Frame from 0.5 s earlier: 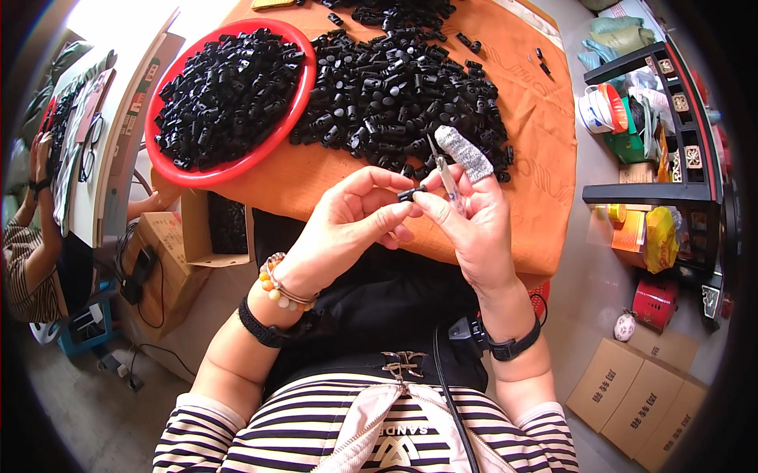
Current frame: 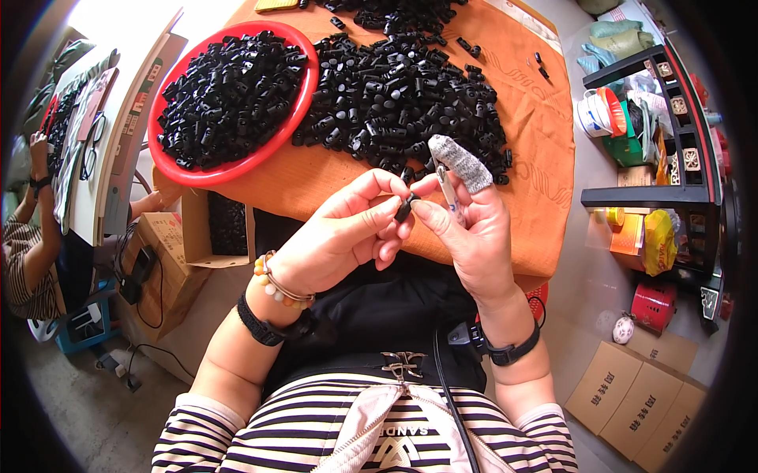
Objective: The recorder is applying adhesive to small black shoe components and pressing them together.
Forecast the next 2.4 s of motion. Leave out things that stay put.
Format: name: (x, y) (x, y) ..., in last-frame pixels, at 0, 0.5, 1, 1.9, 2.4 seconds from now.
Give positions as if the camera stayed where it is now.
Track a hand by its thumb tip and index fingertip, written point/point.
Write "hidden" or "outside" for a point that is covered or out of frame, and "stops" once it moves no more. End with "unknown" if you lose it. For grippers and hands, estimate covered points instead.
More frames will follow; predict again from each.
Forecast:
small black plastic component: (405, 209) (400, 183) (398, 185) stops
flat blade with plastic-wrapped handle: (449, 192) (421, 220) (419, 221) (417, 224) (415, 226)
left hand: (390, 200)/(408, 195) (375, 181)/(397, 171) (371, 180)/(393, 175) (371, 187)/(390, 180) (369, 190)/(386, 178)
right hand: (422, 209)/(434, 150) (414, 226)/(417, 194) (410, 230)/(415, 195) (409, 234)/(412, 201) (407, 237)/(409, 201)

